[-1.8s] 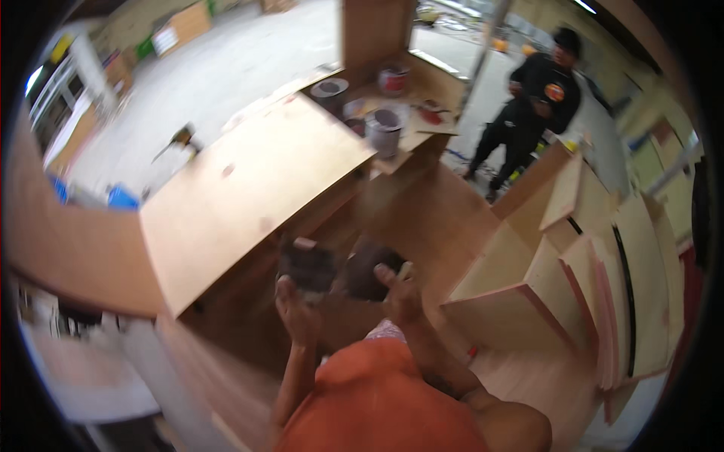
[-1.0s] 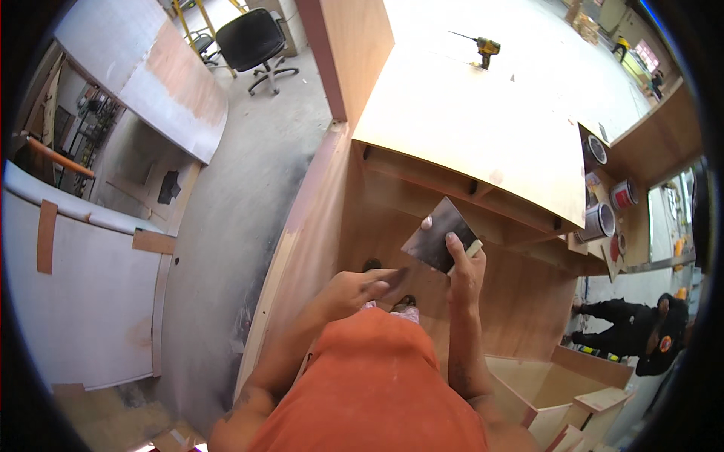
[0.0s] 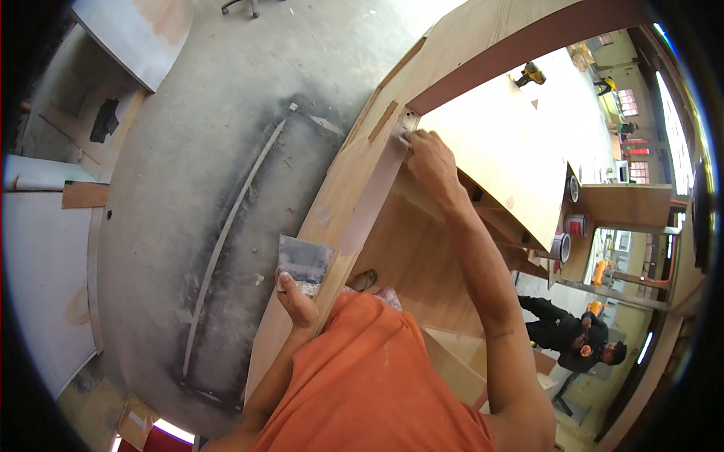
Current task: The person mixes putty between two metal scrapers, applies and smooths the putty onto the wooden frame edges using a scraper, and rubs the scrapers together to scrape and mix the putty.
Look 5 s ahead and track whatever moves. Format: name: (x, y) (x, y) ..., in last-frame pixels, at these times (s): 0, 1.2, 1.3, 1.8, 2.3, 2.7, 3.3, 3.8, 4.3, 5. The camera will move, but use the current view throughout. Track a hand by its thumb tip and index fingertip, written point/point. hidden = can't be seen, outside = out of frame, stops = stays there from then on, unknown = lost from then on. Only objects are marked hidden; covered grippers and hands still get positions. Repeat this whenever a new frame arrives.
dark metal scraper with putty-crusted grip: (303, 264) (298, 263) (297, 263) (297, 265) (299, 265) (300, 265) (296, 264) (290, 262) (332, 257) (388, 233)
metal scraper with pale wooden grip: (405, 137) (377, 204) (372, 217) (402, 123) (407, 126) (391, 155) (366, 227) (351, 267) (382, 301) (439, 257)
left hand: (281, 273)/(296, 261) (276, 270)/(285, 257) (274, 270)/(283, 259) (294, 278)/(276, 262) (280, 271)/(288, 259) (287, 275)/(282, 259) (274, 269)/(280, 259) (266, 268)/(279, 256) (308, 245)/(336, 240) (365, 236)/(374, 214)
right hand: (416, 151)/(406, 136) (383, 221)/(384, 196) (377, 235)/(377, 212) (414, 142)/(411, 130) (419, 141)/(415, 132) (402, 169)/(401, 154) (370, 244)/(372, 218) (357, 285)/(358, 258) (378, 312)/(387, 294) (452, 264)/(442, 256)

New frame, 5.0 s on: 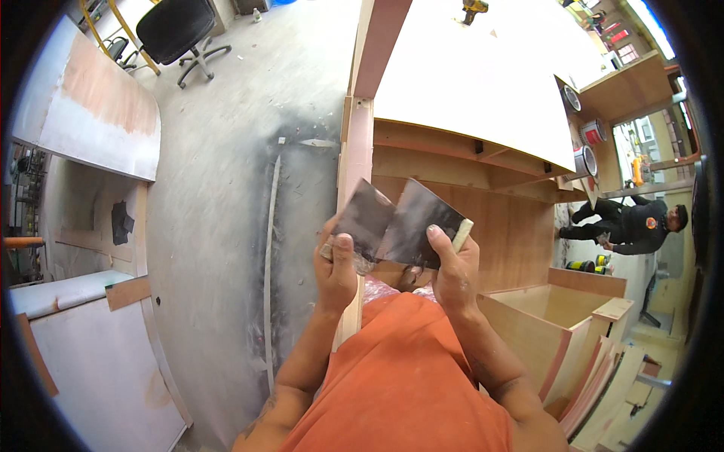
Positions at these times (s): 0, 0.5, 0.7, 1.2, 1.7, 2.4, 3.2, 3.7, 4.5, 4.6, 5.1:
dark metal scraper with putty-crusted grip: (362, 223) (308, 259) (305, 276) (313, 278) (314, 278) (314, 277) (309, 275) (360, 283) (309, 269) (307, 267) (297, 261)
metal scraper with pale wooden grip: (422, 226) (385, 133) (364, 117) (363, 118) (361, 119) (365, 197) (358, 262) (372, 167) (367, 172) (367, 190) (359, 265)
left hand: (336, 234)/(345, 210) (283, 266)/(296, 251) (291, 291)/(298, 277) (296, 292)/(301, 278) (296, 291)/(302, 277) (295, 289)/(303, 275) (282, 280)/(295, 268) (323, 275)/(343, 256) (280, 268)/(294, 255) (278, 266)/(291, 253) (271, 262)/(285, 250)
right hand: (438, 228)/(427, 223) (395, 143)/(387, 128) (380, 132)/(371, 117) (375, 130)/(371, 119) (375, 130)/(368, 112) (372, 215)/(363, 188) (381, 283)/(361, 259) (392, 185)/(371, 157) (374, 190)/(359, 164) (373, 210)/(358, 182) (366, 283)/(352, 256)

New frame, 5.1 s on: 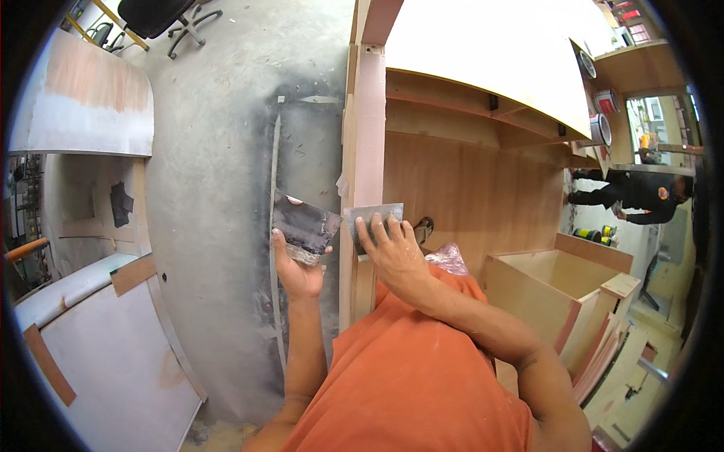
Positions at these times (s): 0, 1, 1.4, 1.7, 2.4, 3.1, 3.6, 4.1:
dark metal scraper with putty-crusted grip: (303, 227) (354, 290) (328, 274) (329, 274) (330, 279) (513, 272) (372, 299) (285, 333)
metal scraper with pale wooden grip: (373, 228) (389, 251) (379, 190) (383, 144) (383, 80) (529, 258) (481, 181) (334, 244)
left hand: (274, 231)/(289, 216) (335, 294)/(338, 268) (307, 279)/(310, 258) (310, 277)/(311, 257) (307, 282)/(310, 263) (507, 253)/(522, 247) (347, 308)/(348, 281) (276, 348)/(279, 336)
right hand: (380, 249)/(365, 219) (391, 258)/(389, 235) (381, 206)/(381, 179) (386, 158)/(386, 130) (387, 94)/(385, 70) (539, 248)/(521, 247) (497, 189)/(481, 175) (338, 238)/(337, 231)

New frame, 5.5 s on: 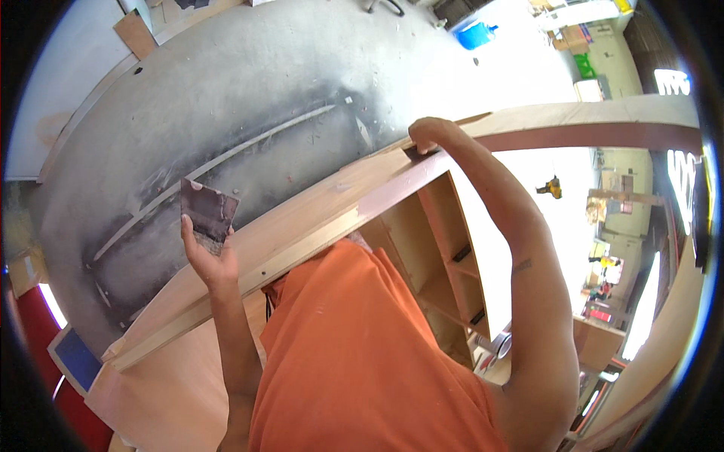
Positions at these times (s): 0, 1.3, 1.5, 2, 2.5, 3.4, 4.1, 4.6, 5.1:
dark metal scraper with putty-crusted grip: (208, 214) (470, 240) (473, 309) (475, 387) (451, 416) (510, 389) (489, 418) (491, 397) (487, 390)
metal scraper with pale wooden grip: (419, 153) (483, 255) (497, 302) (467, 410) outside (491, 396) (503, 375) (489, 404) (492, 398)
left hand: (182, 218)/(191, 211) (464, 212)/(475, 216) (483, 284)/(485, 284) (472, 385)/(477, 375) (462, 407)/(459, 406) (519, 380)/(517, 381) (492, 412)/(494, 407) (493, 394)/(496, 389) (485, 395)/(493, 381)
right hand: (425, 150)/(425, 145) (492, 262)/(485, 258) (497, 310)/(493, 308) (465, 416)/(466, 410) (447, 446)/(455, 447) (480, 392)/(479, 388) (486, 391)/(488, 385) (483, 398)/(484, 391) (494, 400)/(495, 394)

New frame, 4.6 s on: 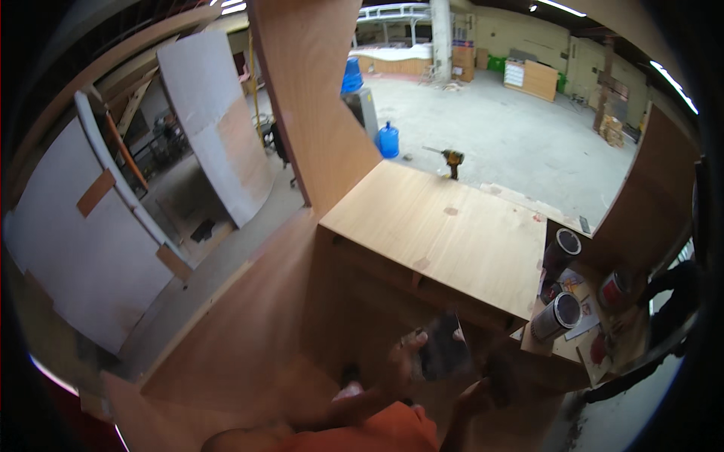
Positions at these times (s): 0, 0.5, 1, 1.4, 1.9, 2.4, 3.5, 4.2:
dark metal scraper with putty-crusted grip: (440, 349) (432, 346) (457, 357) (473, 323) (449, 351) (427, 368) (221, 353) (262, 447)
metal scraper with pale wooden grip: (500, 375) (488, 360) (482, 376) (502, 370) (544, 368) (463, 380) (257, 306) (204, 301)
left hand: (423, 337)/(437, 333) (434, 353)/(433, 328) (448, 358)/(445, 329) (454, 329)/(453, 307) (441, 340)/(454, 336) (410, 347)/(430, 346) (213, 352)/(225, 350) (248, 445)/(256, 446)
right hand: (459, 367)/(463, 359) (501, 364)/(488, 353) (482, 383)/(484, 372) (508, 377)/(500, 373) (527, 371)/(526, 358) (444, 381)/(452, 361) (253, 306)/(268, 299) (208, 301)/(207, 300)

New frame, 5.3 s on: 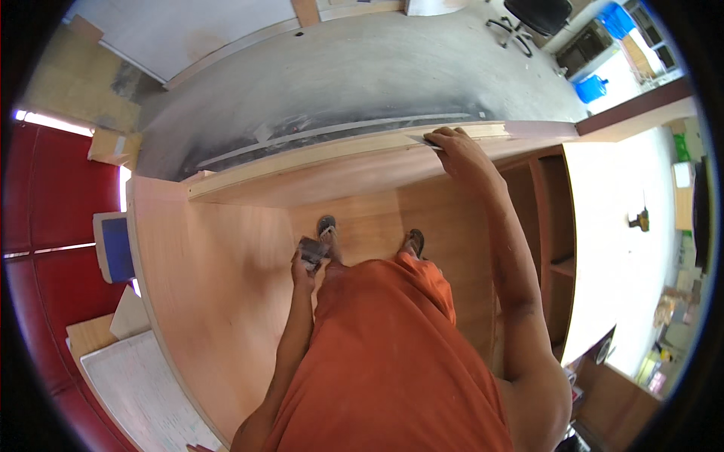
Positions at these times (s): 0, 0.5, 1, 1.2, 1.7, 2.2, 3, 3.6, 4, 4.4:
dark metal scraper with putty-crusted grip: (312, 253) (272, 260) (289, 238) (284, 243) (280, 236) (279, 238) (283, 228) (322, 177) (315, 234) (262, 209)
metal scraper with pale wooden grip: (428, 141) (425, 141) (375, 152) (377, 172) (405, 145) (349, 142) (315, 160) (316, 234) (406, 165) (362, 160)
left hand: (296, 249)/(304, 247) (262, 252)/(268, 251) (275, 234)/(281, 233) (271, 238)/(276, 237) (269, 230)/(276, 228) (269, 230)/(276, 230) (272, 218)/(283, 217) (309, 168)/(330, 169) (294, 205)/(318, 201) (253, 190)/(273, 186)
right hand: (439, 149)/(429, 137) (440, 154)/(426, 138) (394, 164)/(379, 143) (391, 183)/(380, 163) (412, 163)/(410, 147) (347, 159)/(358, 154) (327, 170)/(330, 161) (316, 251)/(295, 224) (413, 184)/(409, 155) (350, 170)/(359, 149)

